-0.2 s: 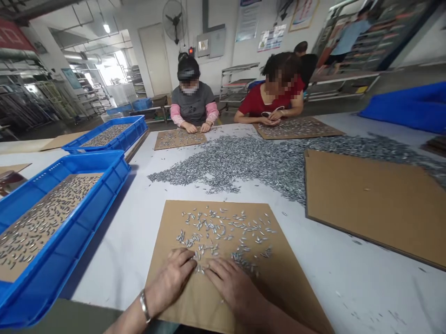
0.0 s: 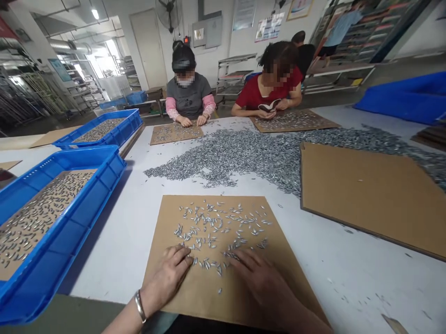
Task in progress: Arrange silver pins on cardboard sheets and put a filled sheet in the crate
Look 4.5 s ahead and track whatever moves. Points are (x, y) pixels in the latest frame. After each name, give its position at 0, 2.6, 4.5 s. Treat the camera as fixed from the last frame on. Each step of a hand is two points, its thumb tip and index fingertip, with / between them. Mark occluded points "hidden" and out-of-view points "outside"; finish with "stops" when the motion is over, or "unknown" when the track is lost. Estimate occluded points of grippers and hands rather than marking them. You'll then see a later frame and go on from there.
left hand: (184, 267)/(192, 261) (206, 301)/(211, 294) (173, 226)/(178, 226)
right hand: (252, 277)/(228, 265) (266, 261)/(256, 253) (211, 221)/(204, 224)

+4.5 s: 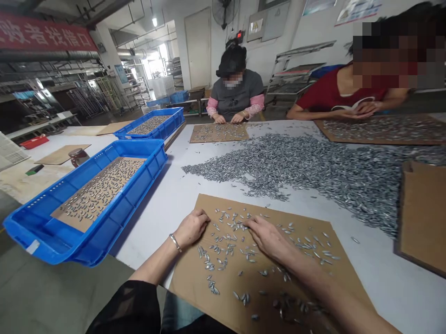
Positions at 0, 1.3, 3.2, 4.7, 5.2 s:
brown cardboard sheet with silver pins: (256, 260) (256, 260) (251, 235) hidden (275, 246)
left hand: (207, 222)/(211, 223) (236, 220)/(238, 221) unknown
right hand: (250, 228)/(241, 229) (264, 228)/(256, 227) (272, 201)/(276, 193) unknown

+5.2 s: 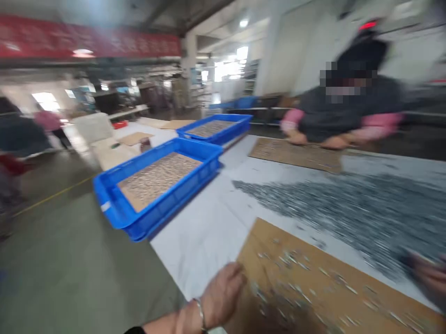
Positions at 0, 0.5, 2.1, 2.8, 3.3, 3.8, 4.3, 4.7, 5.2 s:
left hand: (244, 289)/(255, 282) (240, 274)/(253, 273) (253, 313)/(264, 316) (260, 299)/(269, 304) (263, 252)/(269, 259) (265, 246)/(274, 250) (305, 295)/(323, 306) outside outside

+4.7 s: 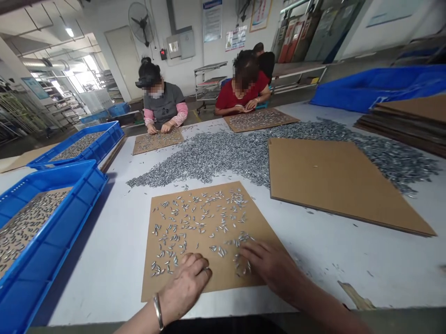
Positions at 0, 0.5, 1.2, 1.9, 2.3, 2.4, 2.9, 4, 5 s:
left hand: (206, 276)/(213, 276) (211, 251)/(220, 246) (162, 247)/(166, 239) (142, 270)/(145, 259) (153, 269)/(157, 259) (155, 265)/(159, 256) (158, 268)/(162, 258) (190, 269)/(192, 276) (169, 275)/(172, 269)
right hand: (261, 262)/(238, 255) (260, 240)/(249, 241) (255, 202)/(246, 202) (237, 231)/(229, 227) (255, 263)/(253, 256) (251, 252)/(252, 246) (211, 246)/(210, 250) (203, 259)/(203, 268) (199, 264)/(203, 274)

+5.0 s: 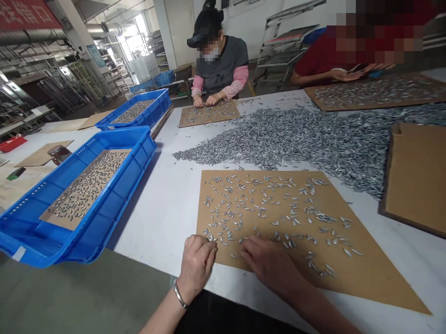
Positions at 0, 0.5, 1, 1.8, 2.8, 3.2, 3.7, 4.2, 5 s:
left hand: (213, 248)/(218, 245) (223, 244)/(226, 252) (214, 244)/(220, 243) (236, 237)/(239, 243) (210, 236)/(215, 236) (211, 240)/(216, 240) (220, 239)/(222, 244) (224, 238)/(227, 245) (202, 227)/(204, 233)
right hand: (245, 249)/(248, 259) (234, 238)/(235, 246) (260, 241)/(260, 250) (257, 231)/(259, 243) (253, 232)/(257, 242) (257, 235)/(255, 244) (234, 235)/(231, 241) (247, 226)/(248, 236) (273, 237)/(264, 242)

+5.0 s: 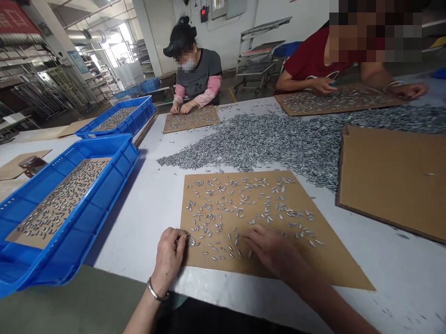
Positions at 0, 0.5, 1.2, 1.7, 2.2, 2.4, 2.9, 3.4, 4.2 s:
left hand: (184, 234)/(187, 239) (184, 237)/(188, 242) (187, 239)/(191, 243) (192, 248)/(195, 254) (196, 260)/(200, 263) (186, 252)/(190, 254) (187, 245)/(190, 252) (193, 249)/(195, 259) (184, 243)/(188, 250)
right hand: (250, 237)/(244, 243) (251, 241)/(251, 250) (247, 231)/(250, 240) (206, 243)/(206, 250) (211, 244)/(211, 253) (209, 246)/(210, 253) (199, 236)/(202, 245) (203, 238)/(205, 246) (202, 231)/(201, 239)

